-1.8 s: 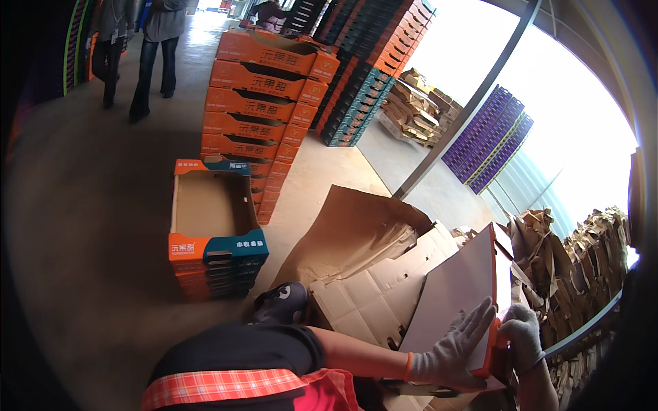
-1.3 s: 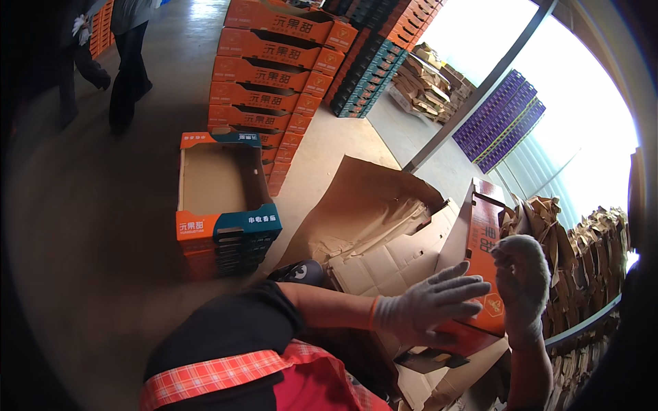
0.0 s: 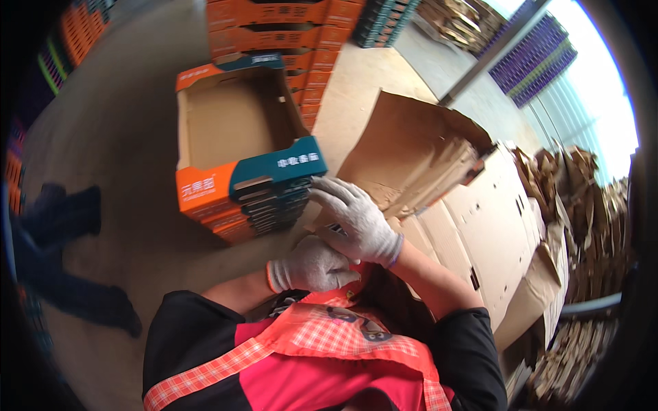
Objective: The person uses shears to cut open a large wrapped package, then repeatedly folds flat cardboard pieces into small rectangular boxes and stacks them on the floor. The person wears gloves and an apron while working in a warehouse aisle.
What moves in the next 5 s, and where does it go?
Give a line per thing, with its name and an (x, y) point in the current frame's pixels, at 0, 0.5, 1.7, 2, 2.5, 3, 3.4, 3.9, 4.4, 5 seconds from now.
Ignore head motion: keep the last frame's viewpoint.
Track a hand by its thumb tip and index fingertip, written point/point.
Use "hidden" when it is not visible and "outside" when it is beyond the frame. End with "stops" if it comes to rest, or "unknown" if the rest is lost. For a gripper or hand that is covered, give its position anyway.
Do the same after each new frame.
orange and teal cardboard box: (475, 236) (477, 251) (492, 290) (495, 335) (492, 279) (549, 294) (504, 309) (497, 290) (516, 302) (560, 293)
left hand: (346, 273)/(339, 270) (462, 200)/(436, 179) (491, 265)/(475, 245) (381, 382)/(386, 352) (458, 242)/(463, 207) (447, 307)/(454, 316) (528, 332)/(531, 274) (539, 330)/(558, 283) (560, 289)/(584, 255) (522, 376)/(563, 357)
right hand: (327, 234)/(314, 194) (501, 287)/(508, 296) (518, 320)/(526, 319) outside/(429, 393) (493, 308)/(498, 295) (569, 317)/(588, 269) (574, 272)/(576, 260) (579, 278)/(575, 283) (559, 269)/(576, 233) (527, 310)/(520, 296)

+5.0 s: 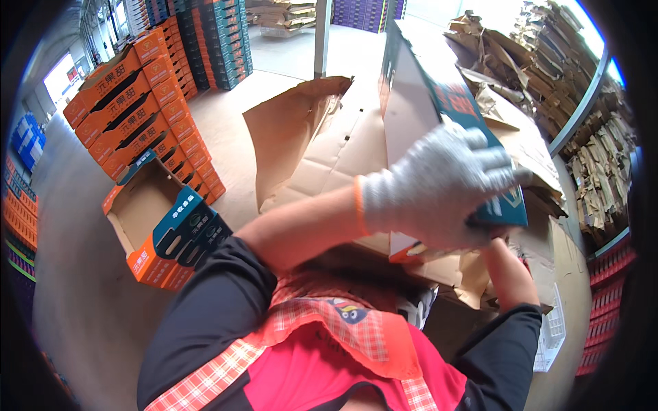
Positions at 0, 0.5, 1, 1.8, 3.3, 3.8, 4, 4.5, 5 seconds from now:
orange and teal cardboard box: (432, 123) (422, 122) (404, 129) (381, 197) (357, 164) (366, 181) (363, 183) (360, 179) (417, 163)
left hand: (484, 235)/(520, 172) (486, 234)/(430, 123) (442, 226)/(396, 144) (306, 223)/(313, 210) (398, 246)/(410, 254) (465, 179)/(443, 130) (462, 184)/(449, 130) (389, 76)/(393, 41) (403, 224)/(431, 148)
right hand: (462, 172)/(445, 168) (474, 146)/(482, 144) (388, 39)/(393, 46) (439, 278)/(425, 245) (436, 128)/(407, 77) (484, 95)/(488, 96) (481, 108)/(480, 108) (404, 133)/(400, 82) (437, 191)/(432, 189)

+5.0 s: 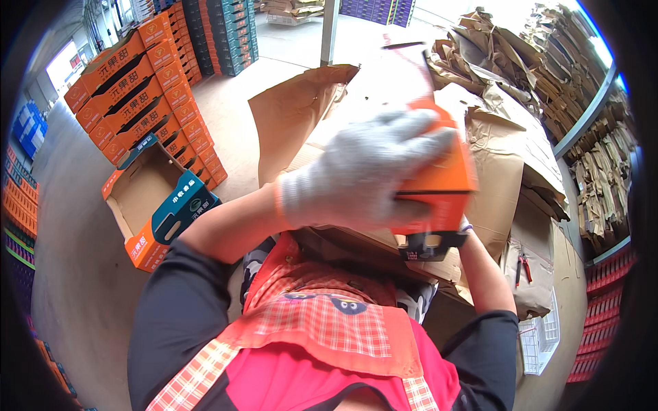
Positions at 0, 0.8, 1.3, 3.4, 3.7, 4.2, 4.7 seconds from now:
orange and teal cardboard box: (427, 154) (461, 127) (314, 163) (141, 177) stops
orange and teal cardboard box: (355, 108) (355, 108) (355, 108) (385, 171) (390, 176) (399, 182) (389, 213)
left hand: (411, 215)/(443, 139) (516, 248)/(486, 137) (285, 196)/(269, 162) (336, 140)/(328, 133) (347, 150)/(344, 125) (348, 160)/(328, 153) (319, 274)/(312, 268)
right hand: (442, 185)/(438, 182) (488, 144)/(487, 136) (375, 201)/(371, 137) (450, 201)/(450, 193) (439, 187)/(438, 169) (473, 198)/(477, 193) (454, 307)/(439, 293)

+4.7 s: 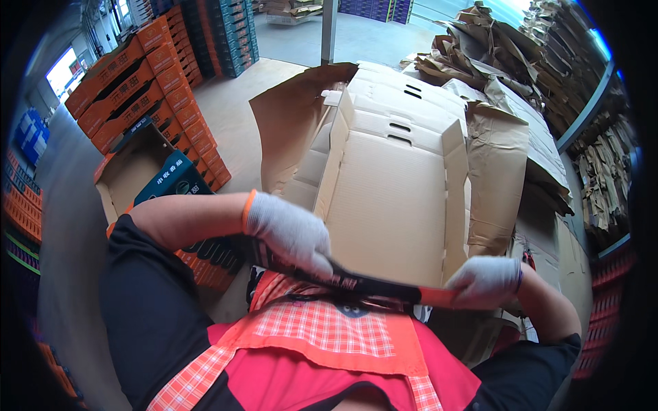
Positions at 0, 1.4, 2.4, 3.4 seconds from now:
orange and teal cardboard box: (391, 211) (373, 165) (400, 121) (445, 120)
left hand: (323, 273)/(316, 267) (477, 170)/(446, 119) (310, 296)/(311, 174) (501, 243)/(455, 123)
right hand: (458, 304)/(444, 290) (497, 94)/(497, 95) (498, 106)/(488, 100) (479, 139)/(489, 138)

